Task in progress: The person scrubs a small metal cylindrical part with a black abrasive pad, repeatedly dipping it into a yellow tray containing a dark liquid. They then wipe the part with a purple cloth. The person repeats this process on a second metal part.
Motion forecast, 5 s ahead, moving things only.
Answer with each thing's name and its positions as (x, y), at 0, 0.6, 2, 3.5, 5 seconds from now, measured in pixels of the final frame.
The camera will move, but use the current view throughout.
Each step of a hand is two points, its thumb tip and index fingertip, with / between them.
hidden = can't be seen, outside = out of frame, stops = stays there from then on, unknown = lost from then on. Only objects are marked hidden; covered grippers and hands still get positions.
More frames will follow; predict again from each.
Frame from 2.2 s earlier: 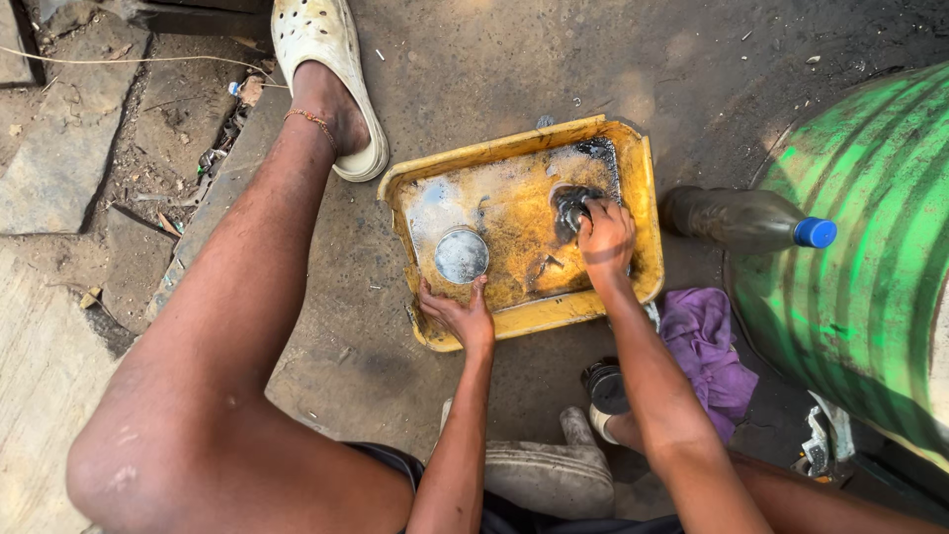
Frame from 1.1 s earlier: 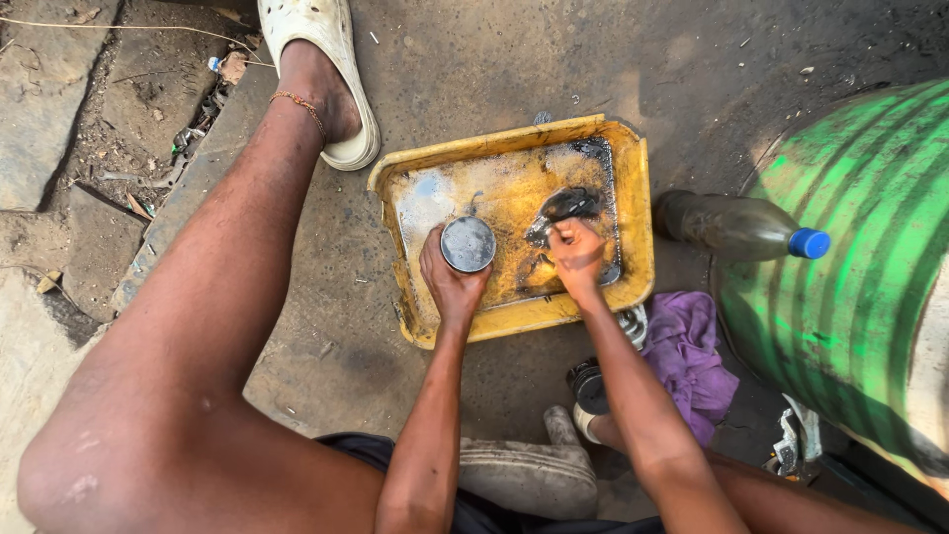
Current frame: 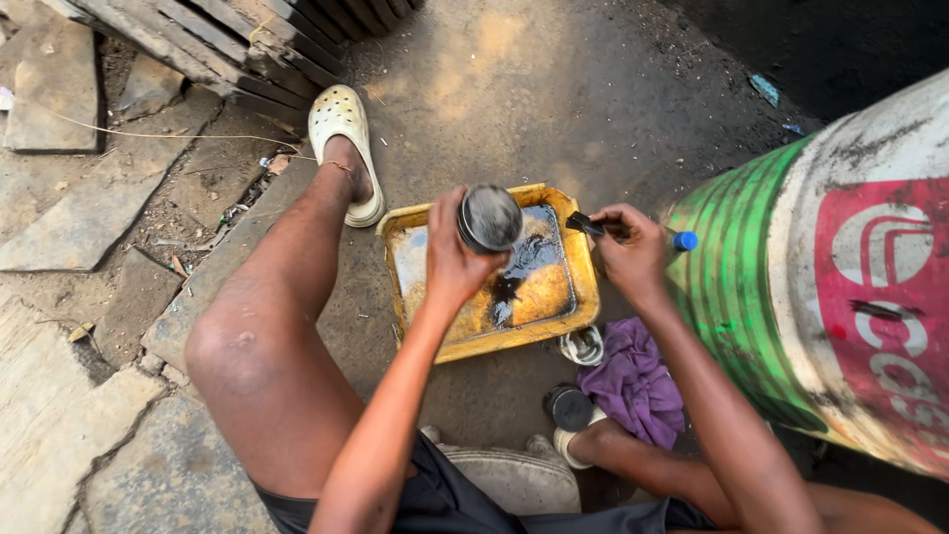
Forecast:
metal cylindrical piston: (489, 218) (552, 261) (615, 226) (638, 289) (646, 341)
black abrasive pad: (589, 224) (613, 287) (719, 288) hidden (660, 298)
left hand: (509, 254)/(464, 187) (575, 299)/(530, 218) (599, 268)/(620, 167) (636, 330)/(647, 219) (627, 397)/(673, 264)
right hand: (600, 227)/(596, 216) (637, 293)/(612, 266) (754, 297)/(741, 272) (636, 329)/(657, 283) (680, 356)/(662, 314)

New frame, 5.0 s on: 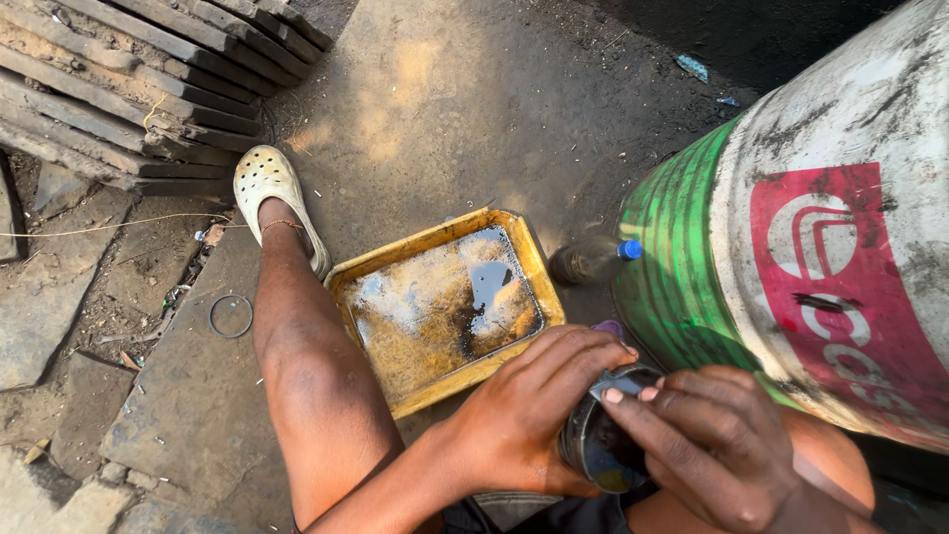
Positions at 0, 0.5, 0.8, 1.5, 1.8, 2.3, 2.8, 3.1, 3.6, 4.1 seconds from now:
metal cylindrical piston: (608, 433) (615, 409) (603, 410) (606, 421) (607, 423) (608, 429) (611, 436) (613, 434) (611, 440) (606, 446)
black abrasive pad: (615, 386) (597, 429) (606, 409) (629, 369) (612, 418) (610, 424) (618, 426) (599, 459) (621, 410) (626, 401)
left hand: (600, 490)/(621, 352) (602, 476)/(611, 347) (594, 485)/(611, 345) (596, 486)/(610, 351) (604, 488)/(613, 351) (603, 491)/(611, 362) (597, 504)/(618, 374) (597, 499)/(615, 372) (593, 517)/(617, 377) (596, 514)/(616, 375)
right hand: (645, 439)/(616, 411) (632, 451)/(593, 429) (640, 448)/(601, 412) (643, 439)/(610, 407) (638, 443)/(603, 411) (634, 426)/(597, 407) (643, 459)/(613, 431) (628, 470)/(594, 448) (641, 463)/(608, 438) (640, 439)/(605, 409)

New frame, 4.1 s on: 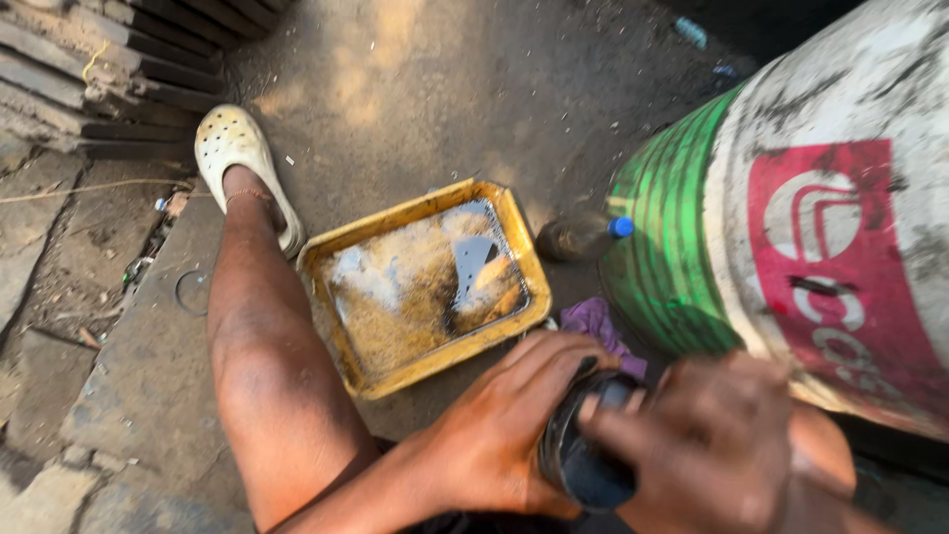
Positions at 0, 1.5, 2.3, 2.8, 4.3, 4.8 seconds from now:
metal cylindrical piston: (590, 442) (578, 419) (587, 417) (585, 417) (556, 395) (529, 375)
black abrasive pad: (612, 395) (583, 412) (594, 388) (596, 376) (562, 305) (530, 288)
purple cloth: (596, 328) (596, 328) (596, 328) (596, 328) (596, 328) (608, 376)
left hand: (579, 512)/(603, 367) (574, 489)/(593, 343) (574, 488)/(588, 343) (576, 493)/(587, 339) (551, 430)/(549, 318) (535, 412)/(516, 302)
right hand: (626, 433)/(590, 406) (628, 412)/(591, 396) (623, 442)/(591, 407) (616, 433)/(580, 399) (612, 352)/(614, 329) (640, 390)/(642, 383)

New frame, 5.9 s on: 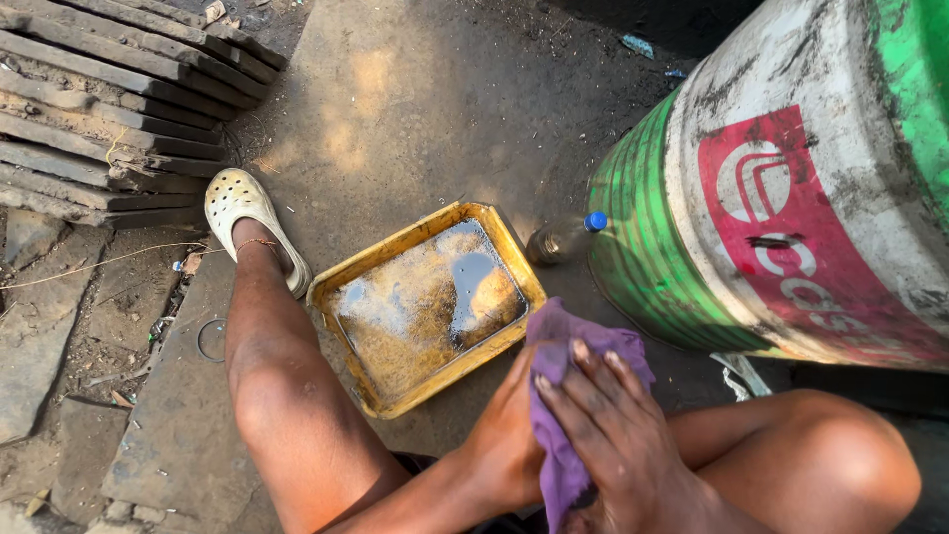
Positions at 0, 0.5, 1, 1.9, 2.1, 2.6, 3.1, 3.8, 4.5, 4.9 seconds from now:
metal cylindrical piston: (564, 397) (591, 418) (591, 418) (614, 444) (583, 410) (599, 396) (600, 414) (612, 439) (604, 430) (600, 426)
black abrasive pad: hidden (598, 341) (594, 342) (638, 337) (671, 337) (619, 427) hidden hidden hidden hidden
purple cloth: (578, 378) (656, 344) (726, 345) (624, 330) stops
left hand: (601, 453)/(598, 363) (589, 483)/(583, 349) (592, 463)/(573, 353) (601, 494)/(598, 378) (595, 465)/(565, 338) (601, 455)/(586, 333) (603, 467)/(594, 346) (601, 449)/(612, 378) (611, 479)/(595, 362) (609, 478)/(589, 361)
right hand: (551, 511)/(560, 384) (691, 315)/(665, 303) (699, 323)/(699, 299) (660, 331)/(645, 321) (687, 335)/(672, 315) (607, 419)/(614, 398) (605, 429)/(609, 409) (604, 453)/(615, 437) (597, 444)/(609, 427) (606, 421)/(610, 404)

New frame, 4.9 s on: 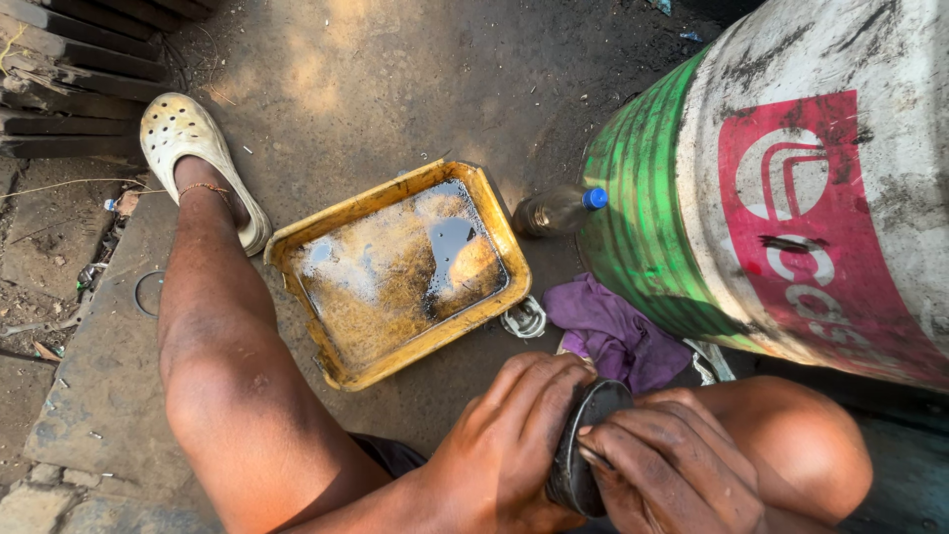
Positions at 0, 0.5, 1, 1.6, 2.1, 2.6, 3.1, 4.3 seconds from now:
metal cylindrical piston: (589, 442) (584, 447) (580, 434) (582, 424) (573, 420) (567, 413) (566, 413) (571, 406)
left hand: (594, 498)/(581, 369) (578, 506)/(584, 368) (586, 496)/(580, 361) (568, 501)/(574, 360) (563, 497)/(571, 357) (564, 481)/(558, 350) (563, 477)/(560, 347) (568, 471)/(560, 345)
right hand: (597, 441)/(605, 426) (585, 439)/(600, 431) (586, 437)/(598, 430) (573, 432)/(583, 423) (583, 436)/(587, 424) (565, 433)/(577, 423) (570, 428)/(582, 413) (573, 423)/(586, 408)

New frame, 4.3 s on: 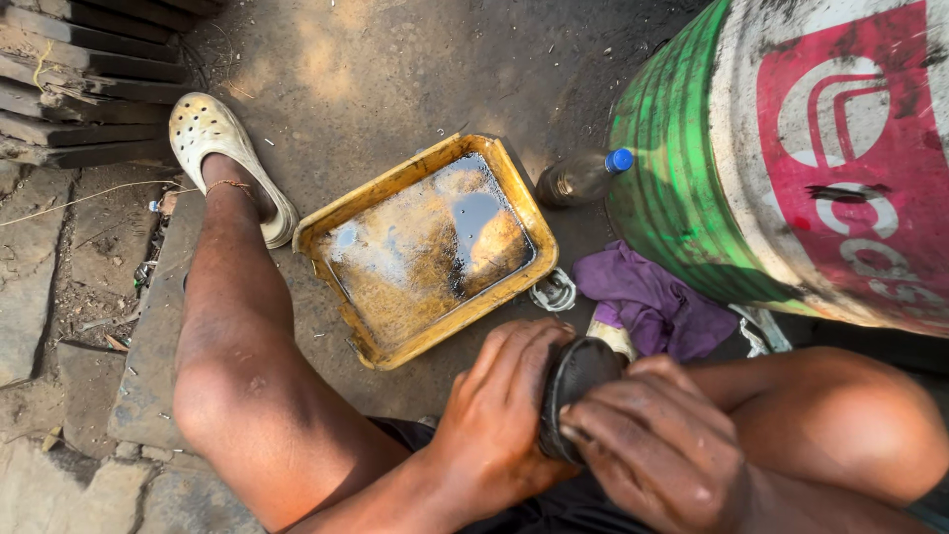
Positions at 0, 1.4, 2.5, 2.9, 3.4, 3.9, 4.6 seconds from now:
metal cylindrical piston: (575, 393) (588, 393) (611, 442) (589, 447) (568, 411) (594, 388) (560, 410)
black abrasive pad: hidden hidden hidden hidden (796, 339) (662, 333) (749, 386)
purple cloth: (652, 301) (680, 361) (651, 356) (772, 366) (643, 293) stops
left hand: (576, 458)/(559, 331) (591, 441)/(566, 325) (589, 488)/(597, 372) (586, 502)/(576, 379) (590, 463)/(543, 333) (641, 445)/(544, 313) (573, 458)/(536, 329)
right hand: (574, 412)/(584, 398) (615, 312)/(625, 301) (701, 319)/(713, 324) (806, 323)/(823, 293) (773, 336)/(785, 302) (650, 339)/(636, 316) (708, 358)/(718, 345)

